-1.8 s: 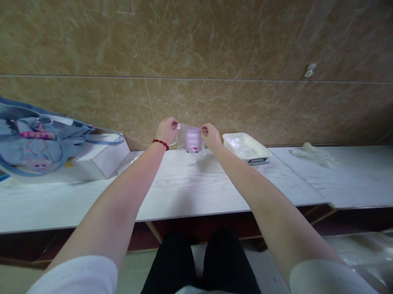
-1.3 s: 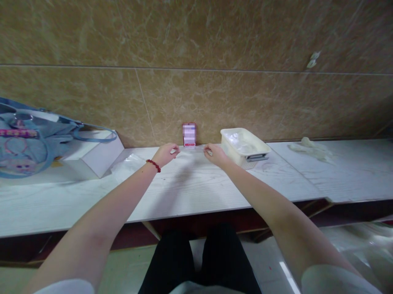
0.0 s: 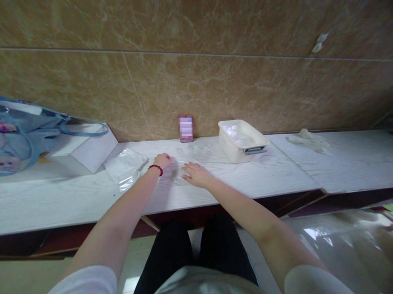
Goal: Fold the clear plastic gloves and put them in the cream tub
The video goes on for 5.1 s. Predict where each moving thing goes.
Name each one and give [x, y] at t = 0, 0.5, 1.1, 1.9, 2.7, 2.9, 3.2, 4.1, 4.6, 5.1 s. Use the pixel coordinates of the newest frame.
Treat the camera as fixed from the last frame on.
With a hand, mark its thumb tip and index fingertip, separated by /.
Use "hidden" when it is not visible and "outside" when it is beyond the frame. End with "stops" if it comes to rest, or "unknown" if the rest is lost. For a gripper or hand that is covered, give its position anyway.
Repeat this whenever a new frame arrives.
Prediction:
clear plastic glove: [189, 163] [189, 163] [189, 163] [192, 163] [201, 162] [202, 162] [202, 162] [200, 164] [200, 164] [196, 164]
left hand: [171, 159]/[170, 159] [176, 154]/[176, 154] [178, 156]/[179, 156] [179, 171]/[180, 160] [194, 153]/[196, 152] [203, 151]/[204, 153] [204, 150]/[203, 149] [195, 156]/[196, 155] [193, 156]/[192, 153] [175, 187]/[178, 181]
right hand: [183, 177]/[182, 169] [182, 173]/[181, 165] [187, 162]/[184, 161] [198, 162]/[194, 164] [211, 154]/[212, 154] [210, 153]/[209, 153] [206, 155]/[206, 151] [205, 158]/[203, 157] [205, 160]/[204, 156] [208, 161]/[206, 156]

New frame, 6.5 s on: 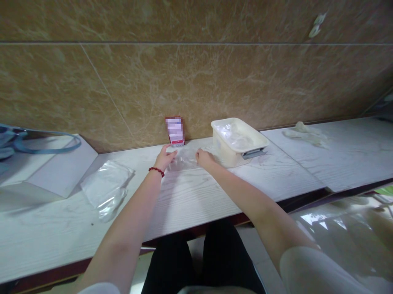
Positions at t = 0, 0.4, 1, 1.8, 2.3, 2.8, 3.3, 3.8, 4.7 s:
clear plastic glove: [185, 158] [185, 157] [183, 156] [181, 157] [182, 156] [182, 156] [181, 156] [177, 149] [176, 167]
left hand: [176, 151]/[172, 145] [173, 157]/[174, 153] [190, 163]/[188, 155] [170, 153]/[162, 151] unknown
right hand: [197, 154]/[198, 155] [195, 152]/[197, 154] [194, 153]/[198, 152] [193, 149]/[196, 150] [193, 147]/[193, 147] [195, 151]/[194, 147] [194, 158]/[191, 158] [193, 147]/[191, 144] [183, 158]/[182, 159]

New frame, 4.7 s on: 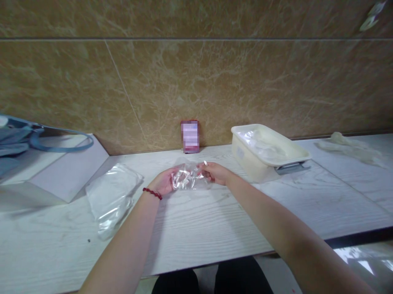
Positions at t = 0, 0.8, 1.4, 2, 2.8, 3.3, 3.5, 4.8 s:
clear plastic glove: [190, 176] [192, 173] [191, 164] [192, 165] [194, 169] [193, 171] [193, 171] [195, 164]
left hand: [180, 171]/[186, 166] [180, 166]/[181, 169] [183, 168]/[178, 164] [186, 173]/[184, 165] [188, 174]/[188, 162] [187, 175]/[188, 163] [186, 176]/[187, 164] [189, 172]/[187, 157]
right hand: [199, 166]/[197, 168] [202, 166]/[204, 165] [198, 167]/[201, 162] [201, 163]/[203, 163] [202, 166]/[200, 153] [202, 164]/[197, 160] [202, 165]/[196, 161] [211, 162]/[210, 157]

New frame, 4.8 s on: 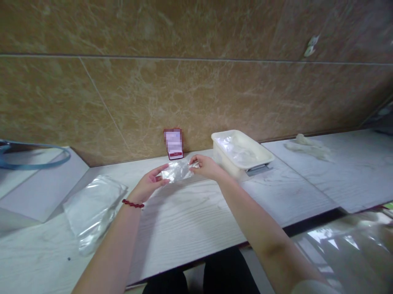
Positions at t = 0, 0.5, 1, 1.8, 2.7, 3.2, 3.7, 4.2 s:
clear plastic glove: [177, 171] [233, 139] [235, 142] [233, 145] [234, 147] [237, 147] stops
left hand: [170, 180]/[169, 165] [226, 143]/[225, 133] [232, 153]/[228, 147] [222, 146]/[220, 142] [227, 140]/[230, 137] [232, 140]/[233, 137] [234, 158]/[228, 152] [235, 146]/[227, 146]
right hand: [191, 169]/[190, 165] [244, 138]/[240, 133] [247, 146]/[240, 141] [256, 142]/[253, 141] [235, 154]/[232, 141] [249, 141]/[247, 139] [247, 146]/[242, 138] [243, 154]/[241, 148]

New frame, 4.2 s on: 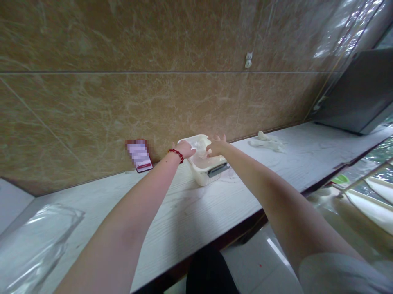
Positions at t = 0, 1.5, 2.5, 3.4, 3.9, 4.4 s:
clear plastic glove: hidden hidden [26, 251] outside outside outside
left hand: [197, 151]/[191, 151] [57, 241]/[54, 234] [13, 238]/[15, 232] outside outside outside
right hand: [207, 157]/[206, 152] [153, 209]/[150, 210] [156, 207]/[154, 207] [75, 242]/[74, 239] outside [32, 245]/[33, 237]

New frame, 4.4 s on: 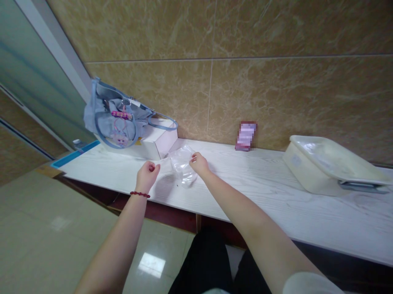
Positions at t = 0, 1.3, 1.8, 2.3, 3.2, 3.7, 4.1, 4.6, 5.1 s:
clear plastic glove: [175, 165] [156, 173] [123, 182] [153, 177] [251, 141] [250, 164] [250, 181] [254, 182] [241, 182]
left hand: [159, 166]/[155, 170] [135, 170]/[134, 172] [110, 163]/[109, 163] [163, 144]/[162, 142] [238, 123]/[238, 123] [238, 164]/[237, 164] [238, 193]/[236, 193] [235, 189]/[233, 189] [230, 161]/[230, 158]
right hand: [192, 162]/[192, 158] [199, 159]/[200, 160] [193, 154]/[198, 146] [172, 159]/[168, 146] [266, 131]/[267, 130] [261, 171]/[260, 170] [259, 200]/[256, 198] [265, 202]/[261, 198] [238, 165]/[238, 164]

